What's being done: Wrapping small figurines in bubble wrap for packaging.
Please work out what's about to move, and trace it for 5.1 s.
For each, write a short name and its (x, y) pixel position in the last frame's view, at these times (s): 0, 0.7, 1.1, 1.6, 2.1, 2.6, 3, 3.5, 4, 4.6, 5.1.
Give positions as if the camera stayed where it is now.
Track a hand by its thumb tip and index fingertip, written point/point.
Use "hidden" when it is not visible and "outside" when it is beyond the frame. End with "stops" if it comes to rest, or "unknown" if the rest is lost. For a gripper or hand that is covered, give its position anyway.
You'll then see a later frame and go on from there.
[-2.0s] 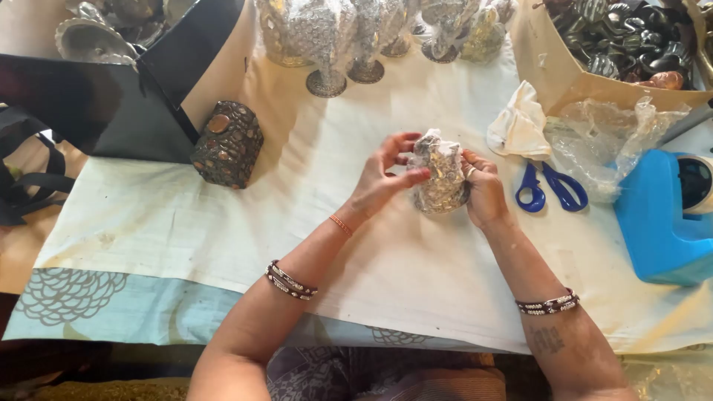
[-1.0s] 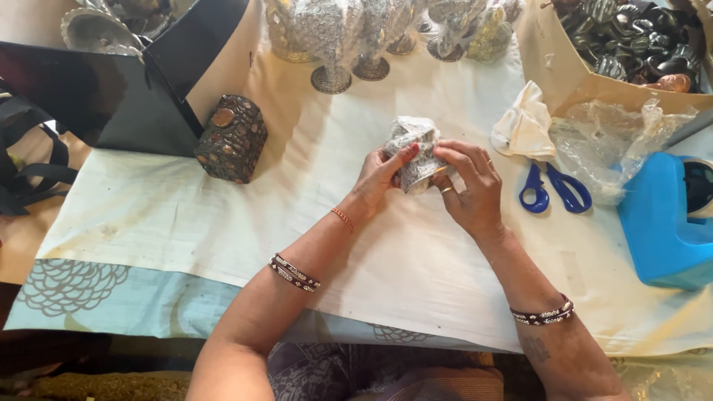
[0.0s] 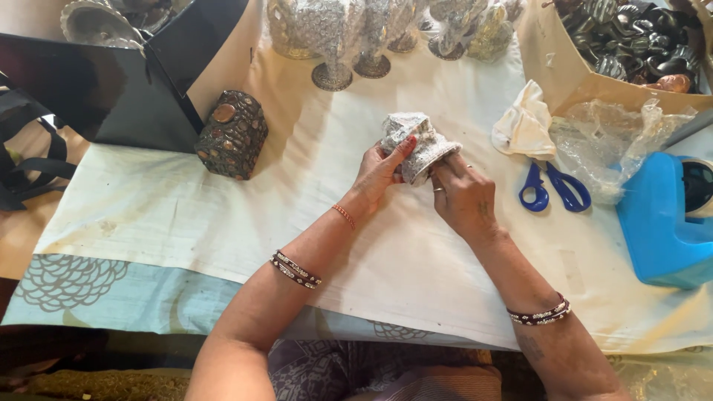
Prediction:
bubble-wrapped silver figurine: (417, 147) (415, 141) (428, 158) (429, 158) (433, 151) (485, 67) (538, 44) (524, 51) (524, 58) stops
left hand: (411, 138)/(416, 140) (418, 151)/(410, 127) (427, 181)/(414, 127) (431, 186)/(412, 148) (428, 177)/(405, 141) (476, 96)/(453, 64) (529, 70)/(510, 51) (509, 73)/(496, 40) (473, 115)/(472, 104) (448, 176)/(450, 151) (449, 164)/(448, 165)
right hand: (437, 176)/(432, 163) (474, 163)/(460, 160) (456, 160)/(455, 135) (455, 164)/(454, 154) (451, 160)/(454, 150) (448, 161)/(450, 156) (452, 174)/(456, 161) (447, 176)/(455, 158) (441, 169)/(445, 164) (485, 141)/(450, 119) (455, 183)/(443, 132)

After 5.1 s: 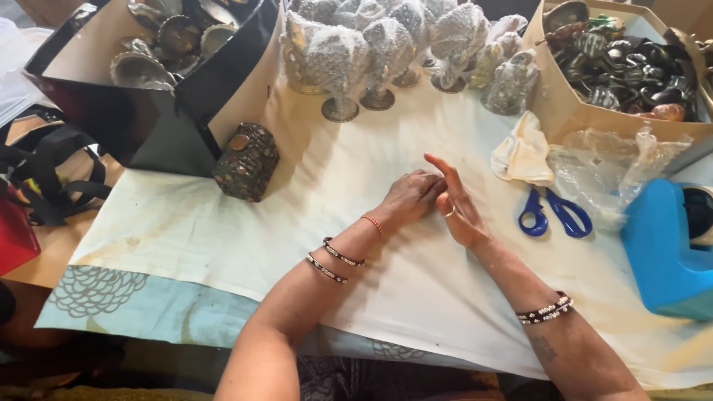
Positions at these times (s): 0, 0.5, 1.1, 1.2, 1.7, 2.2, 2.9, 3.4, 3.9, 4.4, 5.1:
copper deity figurine: (561, 37) (561, 37) (578, 15) (581, 12) outside (443, 168) (437, 178) (439, 167) (426, 159) (426, 155) (433, 158)
white wiping cloth: (520, 151) (520, 151) (520, 151) (520, 151) (520, 151) (520, 151) (453, 147) (487, 135) (456, 164) (443, 158) (456, 152)
left hand: (442, 186)/(442, 187) (452, 211)/(455, 195) (451, 208)/(454, 192) (451, 209)/(453, 192) (450, 205)/(451, 189) (439, 186)/(438, 149) (440, 164)/(443, 167) (427, 157)/(428, 158) (412, 151)/(417, 157) (420, 151)/(422, 154) (423, 154)/(425, 151)
right hand: (442, 200)/(433, 155) (470, 174)/(474, 173) (571, 54)/(574, 21) (571, 57)/(573, 28) outside (459, 167)/(451, 139) (452, 166)/(461, 137) (488, 154)/(502, 143) (460, 175)/(461, 161) (451, 176)/(446, 163) (456, 173)/(457, 162)

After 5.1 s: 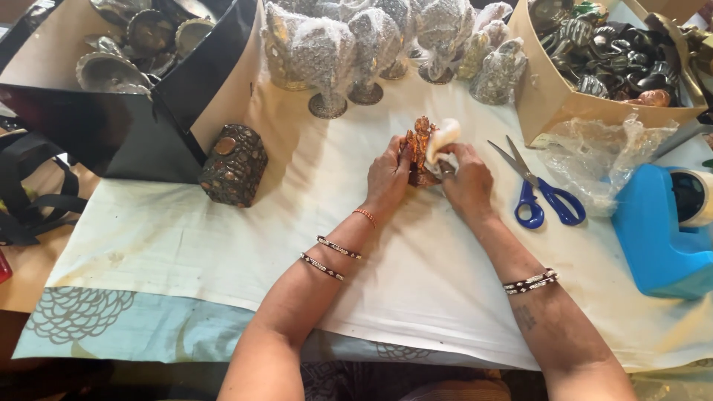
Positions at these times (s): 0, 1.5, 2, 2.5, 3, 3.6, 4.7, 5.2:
copper deity figurine: (420, 149) (432, 162) (427, 168) (405, 164) (405, 166) (408, 168) (425, 158) (418, 165)
white wiping cloth: (442, 141) (445, 138) (461, 133) (415, 152) (416, 151) (416, 163) (481, 131) (463, 141)
left hand: (408, 145)/(410, 141) (427, 172)/(418, 145) (422, 179)/(415, 151) (404, 156)/(397, 130) (403, 160)/(406, 130) (411, 168)/(416, 135) (407, 148)/(401, 131) (400, 161)/(399, 135)
right hand: (443, 163)/(444, 151) (455, 157)/(457, 144) (469, 146)/(475, 135) (430, 169)/(427, 154) (433, 163)/(427, 145) (431, 174)/(421, 158) (488, 142)/(491, 132) (477, 155)/(479, 146)

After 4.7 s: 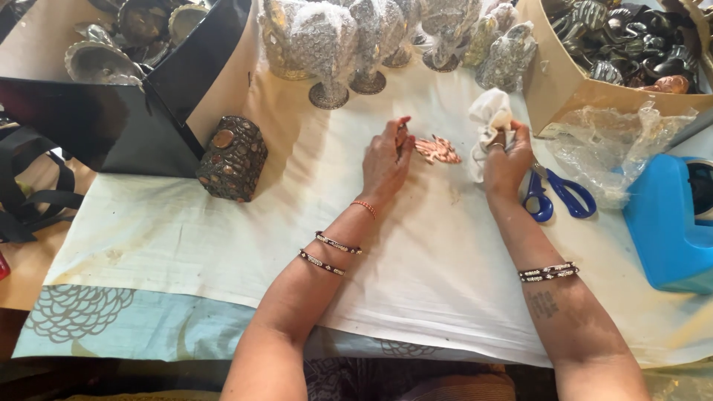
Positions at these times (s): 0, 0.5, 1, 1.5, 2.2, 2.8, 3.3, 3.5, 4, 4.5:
copper deity figurine: (432, 149) (425, 156) (431, 154) (429, 154) (416, 171) (423, 147) stops
white wiping cloth: (490, 120) (472, 131) (466, 125) (466, 125) (466, 125) (466, 125) (466, 125) (466, 125) (467, 133) (451, 106)
left hand: (413, 138)/(407, 121) (406, 152)/(405, 125) (414, 145)/(414, 118) (419, 145)/(421, 127) (422, 146)/(427, 154) (413, 134)/(421, 143) (404, 128)/(417, 135) (405, 129)/(418, 135) (400, 128)/(412, 133) (431, 145)/(424, 134)
right hand: (497, 131)/(500, 121) (486, 145)/(488, 136) (460, 140)/(455, 134) (453, 143)/(447, 140) (433, 154)/(429, 130) (461, 134)/(445, 133) (441, 154)/(435, 145) (441, 149)/(437, 147) (460, 146)/(472, 122) (460, 141)/(463, 121)

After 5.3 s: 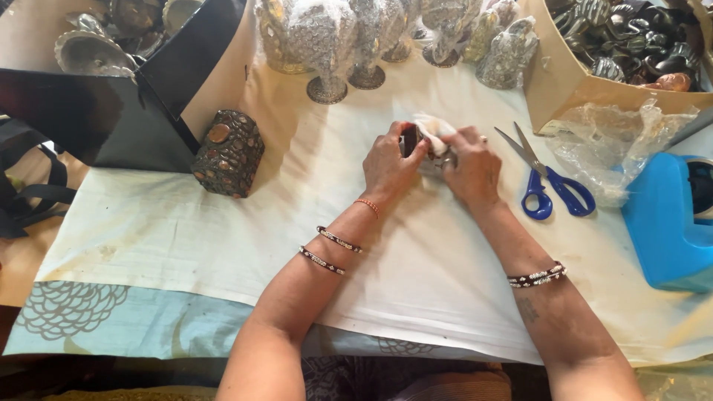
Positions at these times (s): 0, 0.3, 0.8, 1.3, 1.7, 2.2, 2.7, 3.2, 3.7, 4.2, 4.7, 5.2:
copper deity figurine: (420, 145) (436, 149) (437, 149) (439, 150) (433, 153) (446, 174) (426, 154) (424, 154) (422, 155) (417, 164) (414, 169) (403, 143)
white wiping cloth: (435, 134) (472, 125) (477, 123) (470, 123) (450, 121) (463, 112) (439, 135) (432, 135) (436, 136) (464, 115) (482, 126) (499, 149)
left hand: (428, 141)/(409, 128) (427, 139)/(406, 125) (425, 147)/(411, 129) (426, 158)/(420, 125) (429, 161)/(423, 143) (449, 200)/(456, 151) (436, 170)/(418, 136) (434, 170)/(420, 138) (437, 167)/(425, 134) (401, 134)/(404, 131) (409, 129)/(407, 135) (381, 119)/(383, 122)
right hand: (453, 154)/(443, 141) (480, 141)/(475, 127) (485, 141)/(482, 128) (485, 137)/(486, 134) (467, 141)/(464, 132) (484, 137)/(478, 126) (457, 148)/(451, 137) (448, 152)/(438, 141) (451, 151)/(440, 142) (480, 134)/(471, 124) (483, 136)/(487, 126) (412, 172)/(423, 140)

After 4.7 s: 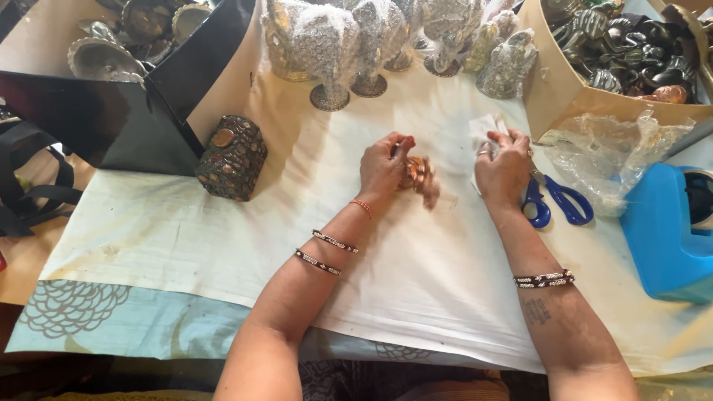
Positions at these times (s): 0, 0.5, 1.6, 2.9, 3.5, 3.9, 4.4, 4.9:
copper deity figurine: (418, 177) (408, 151) (430, 149) (431, 157) (431, 157) (431, 157) (431, 157) (458, 148)
white wiping cloth: (486, 136) (503, 157) stops
clear bubble wrap sheet: (609, 153) (609, 153) (609, 153) (607, 133) (465, 144) (441, 146) (441, 186) (432, 187)
left hand: (414, 138)/(412, 143) (386, 127)/(388, 130) (421, 152)/(414, 134) (414, 143)/(402, 119) (419, 144)/(412, 139) (362, 134)/(365, 130) (361, 133)/(384, 125) (347, 125)/(381, 113)
right hand: (486, 146)/(490, 136) (416, 180)/(427, 149) (442, 154)/(444, 136) (624, 133)/(631, 128) (478, 142)/(478, 135) (533, 154)/(529, 144) (472, 142)/(480, 129) (459, 152)/(464, 142)

